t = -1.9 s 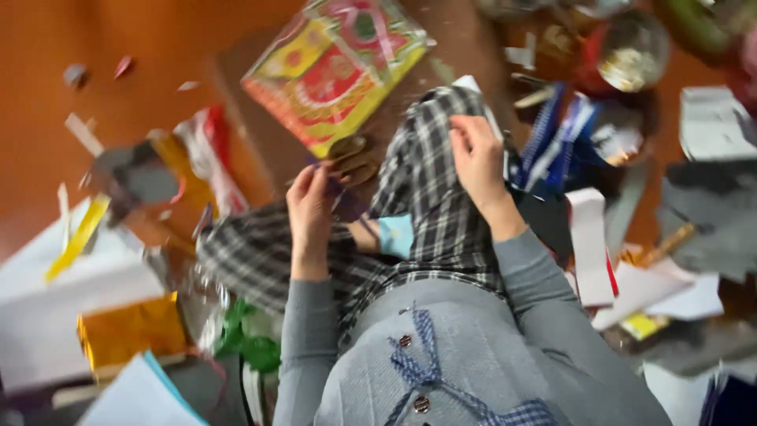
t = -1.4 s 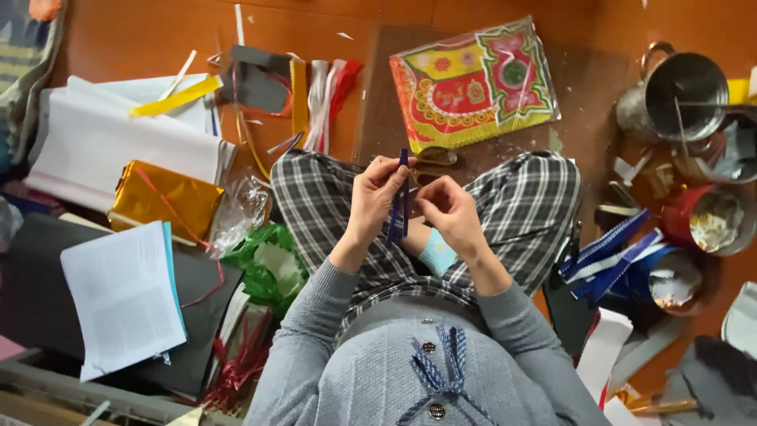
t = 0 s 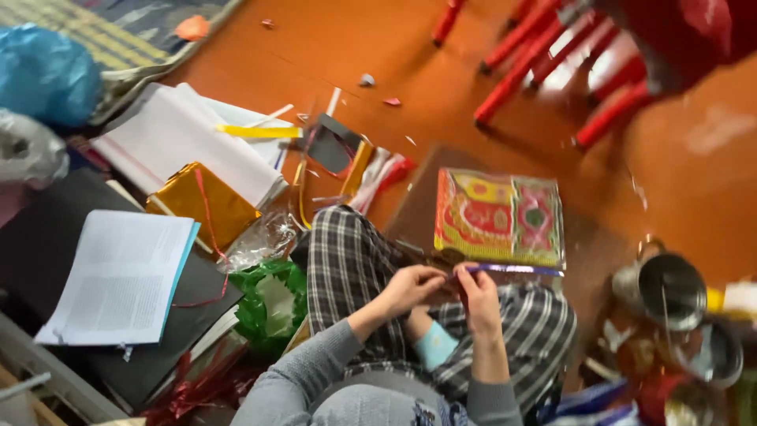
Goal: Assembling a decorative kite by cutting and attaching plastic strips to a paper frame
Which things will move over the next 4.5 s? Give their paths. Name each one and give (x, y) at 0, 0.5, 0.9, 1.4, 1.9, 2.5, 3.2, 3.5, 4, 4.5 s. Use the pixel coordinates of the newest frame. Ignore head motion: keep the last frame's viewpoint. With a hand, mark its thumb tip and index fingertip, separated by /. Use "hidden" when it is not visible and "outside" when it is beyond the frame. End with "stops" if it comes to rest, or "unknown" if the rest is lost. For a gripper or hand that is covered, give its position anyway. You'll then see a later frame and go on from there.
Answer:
blue foil strips with white serrated edge: (471, 271) (461, 269) (461, 264) (457, 264) (452, 267) (442, 276) (442, 277) (446, 273) stops

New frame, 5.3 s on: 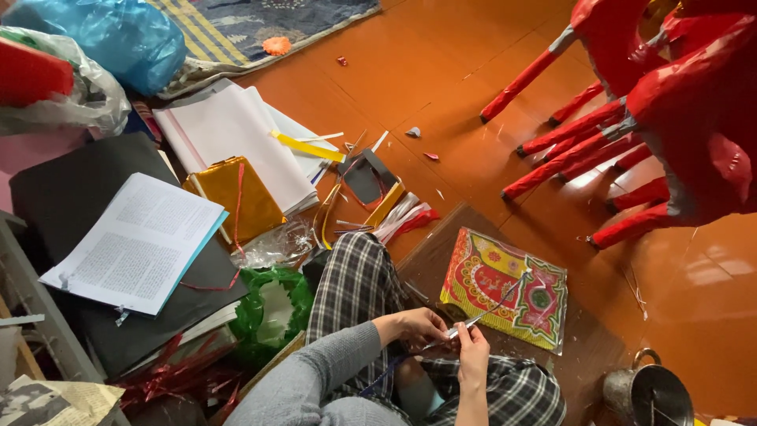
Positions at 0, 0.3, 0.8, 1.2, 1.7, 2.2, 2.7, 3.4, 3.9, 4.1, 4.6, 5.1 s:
blue foil strips with white serrated edge: (452, 333) (451, 339) (450, 347) (453, 349) (449, 329) (432, 317) (446, 315) stops
left hand: (450, 338)/(445, 337) (449, 343)/(445, 341) (448, 353)/(444, 351) (448, 354)/(443, 353) (448, 337)/(447, 330) (439, 318)/(438, 312) (447, 320)/(446, 313) (443, 318)/(446, 311) (444, 323)/(446, 311) (446, 322)/(447, 310) (444, 325)/(445, 313) (443, 324)/(443, 319)
right hand: (461, 323)/(455, 325) (470, 324)/(462, 327) (497, 331)/(495, 335) (532, 328)/(527, 333) (538, 323)/(532, 324) (479, 323)/(479, 321) (455, 316)/(454, 314) (447, 315)/(448, 313) (450, 313)/(452, 311) stops

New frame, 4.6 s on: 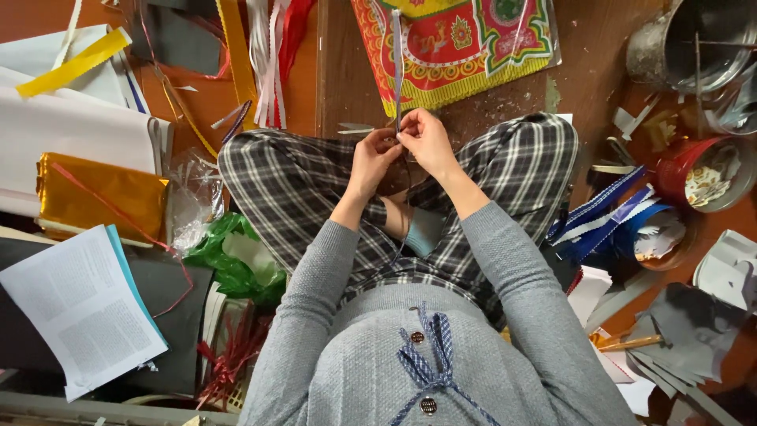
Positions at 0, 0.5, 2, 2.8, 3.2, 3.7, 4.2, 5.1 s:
blue foil strips with white serrated edge: (399, 133) (394, 132) (405, 128) (431, 142) (434, 150) (439, 154) (444, 202) (527, 228)
left hand: (402, 148)/(396, 131) (400, 148)/(399, 138) (401, 144)/(403, 146) (418, 163)/(420, 168) (416, 164)/(415, 171) (419, 167)/(419, 174) (400, 212)/(400, 222) (395, 260)/(406, 252)
right hand: (400, 137)/(401, 124) (400, 136)/(403, 120) (395, 130)/(397, 131) (472, 78)/(472, 93) (509, 68)/(504, 72) (521, 76)/(526, 80) (557, 144)/(552, 144) (698, 191)/(685, 208)

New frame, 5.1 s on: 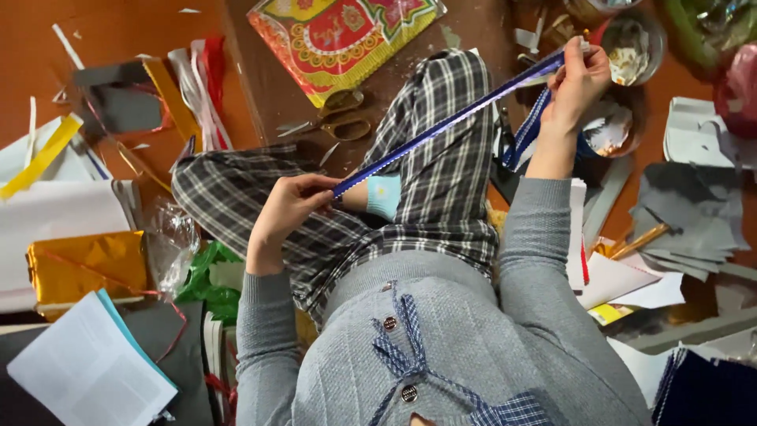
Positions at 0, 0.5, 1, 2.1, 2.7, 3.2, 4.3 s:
blue foil strips with white serrated edge: (444, 125) (440, 123) (428, 118) (400, 129) (448, 128) (528, 116) (524, 130)
left hand: (335, 194)/(343, 184) (344, 182)/(345, 172) (343, 182)/(331, 176) (311, 196)/(295, 199) (343, 166)/(329, 164) (405, 56)/(402, 31) (285, 90)/(284, 89)
right hand: (578, 37)/(576, 57) (406, 144)/(397, 140) (361, 155)/(352, 149) (506, 69)/(504, 54) (564, 91)/(559, 81) (633, 181)/(637, 177) (342, 137)/(322, 115)

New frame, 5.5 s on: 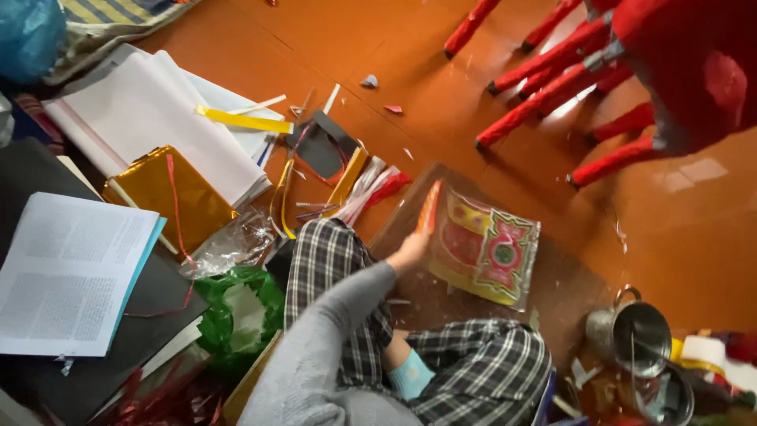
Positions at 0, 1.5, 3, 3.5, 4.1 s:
plastic packet of colorful printed sheets: (479, 246) (461, 252) (476, 258) stops
left hand: (431, 253)/(429, 240) (417, 250)/(409, 229) (448, 260)/(444, 245) (453, 265)/(448, 247) (440, 244)/(434, 255)

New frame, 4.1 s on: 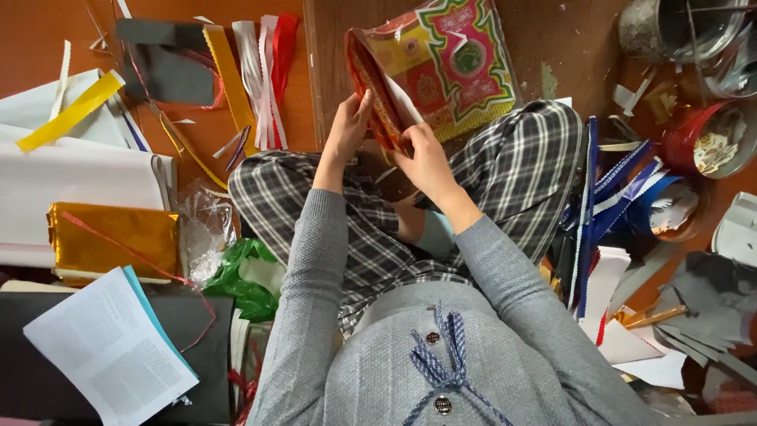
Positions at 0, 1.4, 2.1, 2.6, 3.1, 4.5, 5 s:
left hand: (373, 94)/(379, 109) (389, 97)/(382, 98) (388, 96)/(383, 94) (380, 94)/(378, 92) (387, 97)/(382, 87) (385, 103)/(380, 91) (392, 101)/(382, 92)
right hand: (391, 151)/(402, 141) (405, 145)/(413, 142) (400, 143)/(408, 142) (402, 146)/(400, 142) (406, 139)/(411, 137) (404, 138)/(396, 129) (406, 144)/(406, 141)

